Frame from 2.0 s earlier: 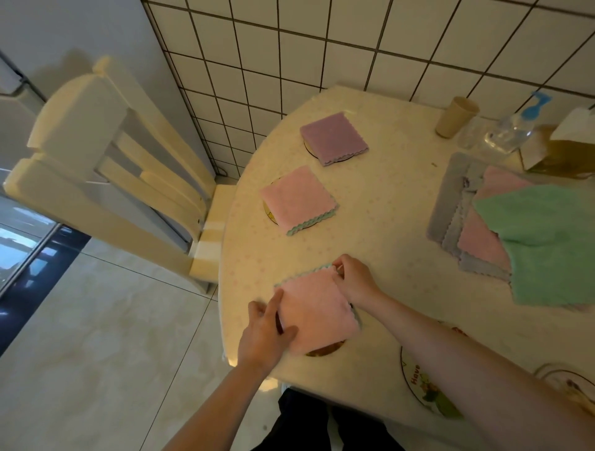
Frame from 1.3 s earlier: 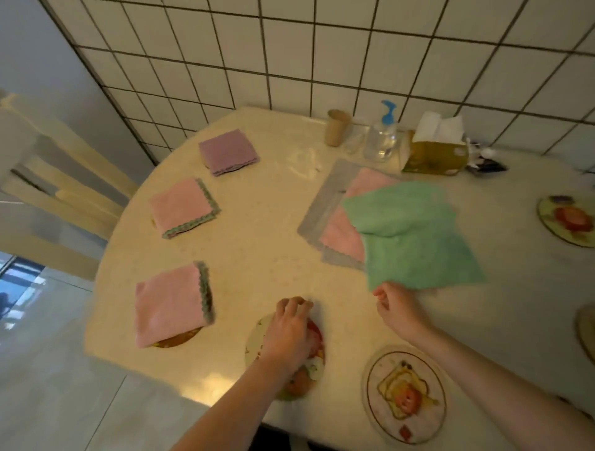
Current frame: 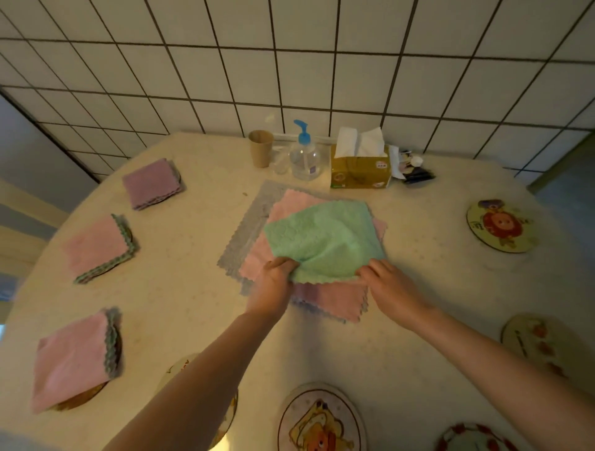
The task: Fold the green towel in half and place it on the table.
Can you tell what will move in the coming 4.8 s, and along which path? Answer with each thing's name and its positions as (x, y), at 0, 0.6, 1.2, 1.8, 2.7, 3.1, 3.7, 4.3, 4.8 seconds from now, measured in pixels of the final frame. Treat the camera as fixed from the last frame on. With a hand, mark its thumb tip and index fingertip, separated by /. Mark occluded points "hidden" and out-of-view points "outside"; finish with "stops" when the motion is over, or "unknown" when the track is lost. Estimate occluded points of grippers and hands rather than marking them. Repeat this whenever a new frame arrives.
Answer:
two-sided pink and green towel: (325, 242) (277, 323) (276, 418) (287, 389) (284, 389) (284, 389) (291, 345) (288, 339) (287, 339)
left hand: (289, 283)/(299, 267) (200, 386)/(225, 360) outside (215, 364)/(209, 377) (218, 352)/(215, 359) (225, 361)/(220, 340) (218, 334)/(222, 305) (234, 390)/(231, 354) (267, 402)/(269, 364)
right hand: (381, 294)/(364, 282) (334, 386)/(326, 372) outside (355, 381)/(351, 384) (341, 370)/(344, 368) (339, 372)/(340, 355) (357, 336)/(351, 318) (357, 435)/(312, 395) (346, 420)/(317, 398)

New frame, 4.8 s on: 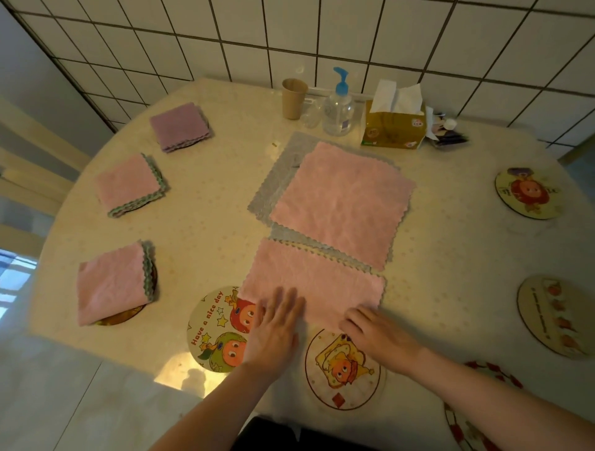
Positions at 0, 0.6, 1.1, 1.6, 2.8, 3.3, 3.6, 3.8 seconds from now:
two-sided pink and green towel: (312, 284) (311, 340) (299, 309) (295, 306) (267, 301) (221, 325) stops
left hand: (298, 331)/(299, 301) (300, 372)/(312, 354) (276, 328)/(282, 346) (268, 307)/(272, 325) (251, 301)/(244, 289) (190, 322)/(176, 310) (191, 326)/(177, 313) (194, 334)/(190, 320)
right hand: (370, 352)/(345, 330) (362, 354)/(337, 350) (341, 333)/(328, 322) (319, 283)/(327, 290) (291, 297)/(297, 298) (254, 315)/(259, 304) (262, 318)/(256, 316) (252, 328)/(252, 316)

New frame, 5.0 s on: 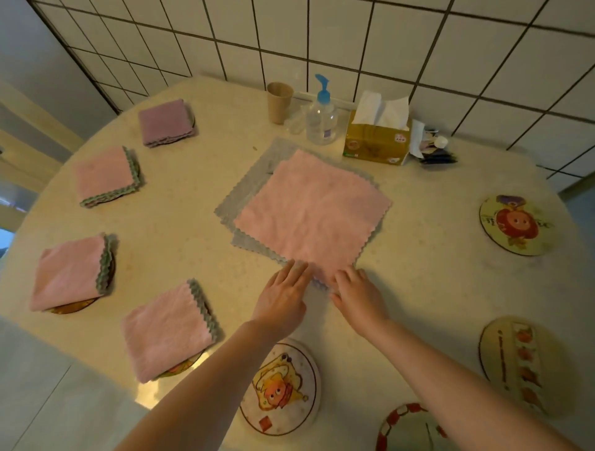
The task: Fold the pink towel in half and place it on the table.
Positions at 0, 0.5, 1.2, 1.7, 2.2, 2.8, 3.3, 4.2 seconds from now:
two-sided green and pink towel: (313, 214) (314, 208) (313, 193) (320, 220) (319, 347) outside (302, 402) (303, 382)
left hand: (300, 294)/(311, 259) (297, 272)/(310, 255) (293, 241)/(294, 232) (244, 239)/(256, 221) (247, 384)/(258, 364) outside (227, 360)/(225, 374) (232, 331)/(234, 333)
right hand: (333, 301)/(337, 287) (337, 303)/(338, 287) (343, 231)/(347, 235) (358, 282)/(367, 254) (390, 406)/(377, 398) outside (381, 377)/(377, 373) (373, 347)/(378, 355)

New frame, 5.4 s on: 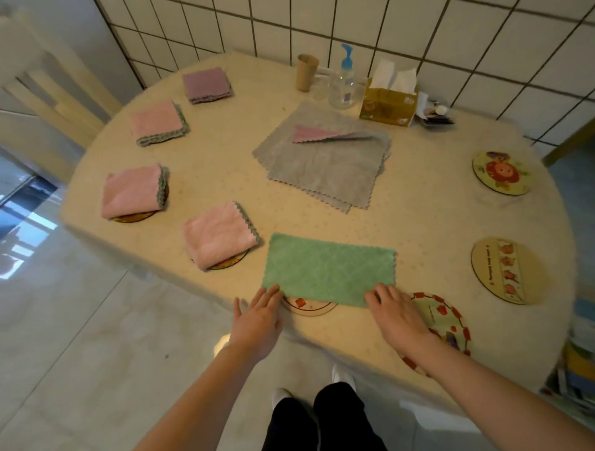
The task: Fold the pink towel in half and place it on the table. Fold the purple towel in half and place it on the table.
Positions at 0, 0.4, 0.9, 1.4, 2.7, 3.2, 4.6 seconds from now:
two-sided green and pink towel: (330, 271) (328, 269) (348, 312) (322, 295) (316, 294) (303, 280) (297, 277)
two-sided purple and grey towel: (330, 166) (330, 166) (330, 166) (330, 166) (330, 166) (330, 166) (340, 121)
left hand: (281, 315)/(282, 285) (338, 325)/(343, 289) (379, 345)/(380, 319) (327, 315)/(332, 314) (294, 290)/(287, 296) (279, 274)/(260, 274) (313, 169)/(310, 169)
right hand: (391, 321)/(368, 294) (394, 315)/(378, 300) (415, 308)/(376, 296) (369, 301)/(360, 295) (333, 276)/(341, 275) (326, 259)/(328, 251) (364, 149)/(368, 147)

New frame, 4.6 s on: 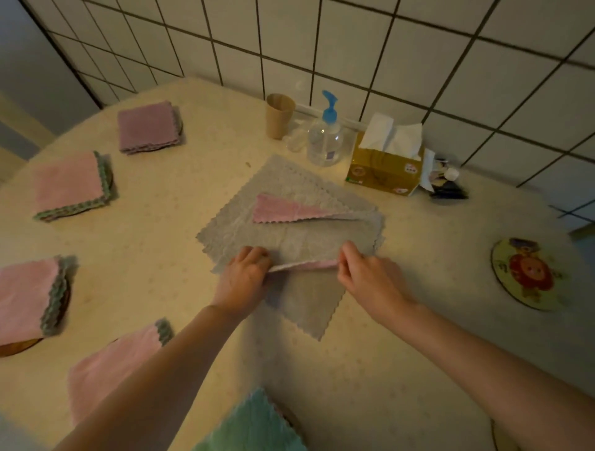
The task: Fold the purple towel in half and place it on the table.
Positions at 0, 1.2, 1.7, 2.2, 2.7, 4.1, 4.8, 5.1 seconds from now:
two-sided purple and grey towel: (305, 237) outside outside (443, 450) outside outside outside outside
left hand: (272, 275)/(271, 269) outside outside (350, 420)/(355, 443) (351, 435)/(337, 421) outside outside outside
right hand: (342, 264)/(348, 264) outside outside (493, 390)/(490, 384) (504, 381)/(503, 379) outside outside outside

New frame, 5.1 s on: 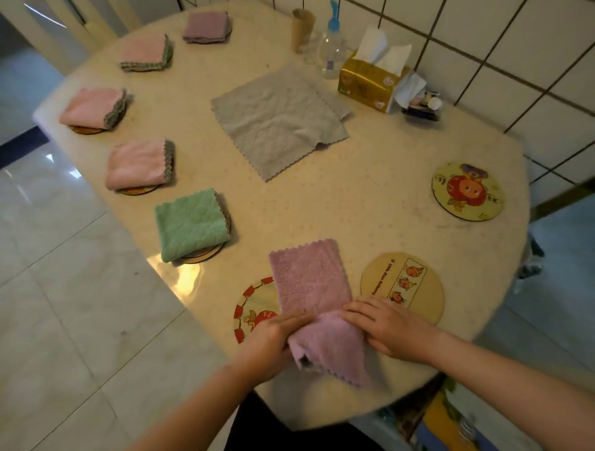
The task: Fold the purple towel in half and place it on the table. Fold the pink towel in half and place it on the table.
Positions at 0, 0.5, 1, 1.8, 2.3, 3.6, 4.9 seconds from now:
two-sided purple and grey towel: (318, 309) (310, 280) (309, 275) (311, 280) (275, 320) hidden (276, 321)
grey towel with purple underside: (278, 121) (278, 121) (278, 121) (278, 121) (278, 121) (278, 121) (330, 220)
left hand: (314, 342)/(321, 315) (285, 274)/(285, 282) (278, 268)/(276, 277) (292, 258)/(288, 257) (244, 304)/(242, 299) (233, 154)/(253, 139) (272, 243)/(271, 243)
right hand: (364, 336)/(342, 313) (341, 263)/(343, 280) (341, 266)/(347, 271) (325, 287)/(349, 270) (301, 312)/(301, 307) (260, 170)/(268, 163) (386, 274)/(372, 266)

